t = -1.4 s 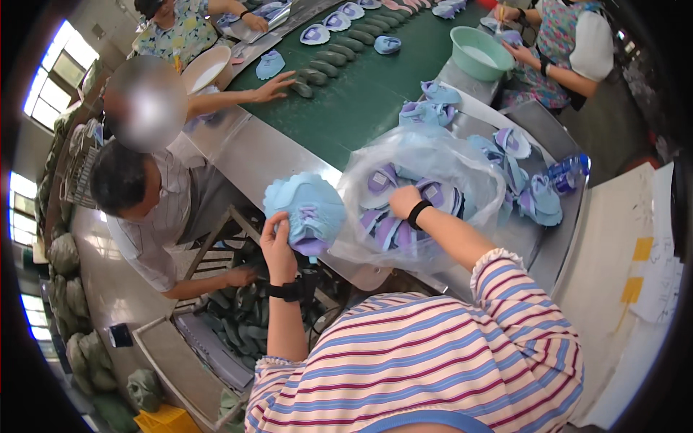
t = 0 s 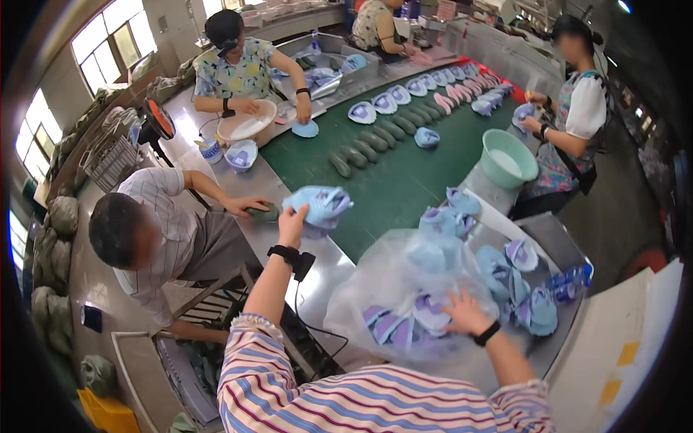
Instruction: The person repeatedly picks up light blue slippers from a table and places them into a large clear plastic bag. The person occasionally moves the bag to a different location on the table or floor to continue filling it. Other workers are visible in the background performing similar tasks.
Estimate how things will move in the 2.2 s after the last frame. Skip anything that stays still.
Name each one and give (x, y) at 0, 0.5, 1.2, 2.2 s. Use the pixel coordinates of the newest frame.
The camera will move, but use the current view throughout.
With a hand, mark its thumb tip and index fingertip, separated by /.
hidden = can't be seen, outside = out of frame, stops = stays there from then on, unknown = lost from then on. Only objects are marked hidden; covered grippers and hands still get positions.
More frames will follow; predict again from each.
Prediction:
stack of light blue slipper uppers: (317, 208) (289, 149) stops
stack of light blue slipper uppers: (392, 328) (392, 328) (394, 332) (383, 263)
left hand: (308, 202)/(308, 203) (323, 175)/(324, 166) (364, 336)/(377, 311) (365, 287)/(378, 263)
right hand: (446, 320)/(444, 302) (432, 317)/(431, 306) (418, 356)/(417, 328) (429, 339)/(438, 308)

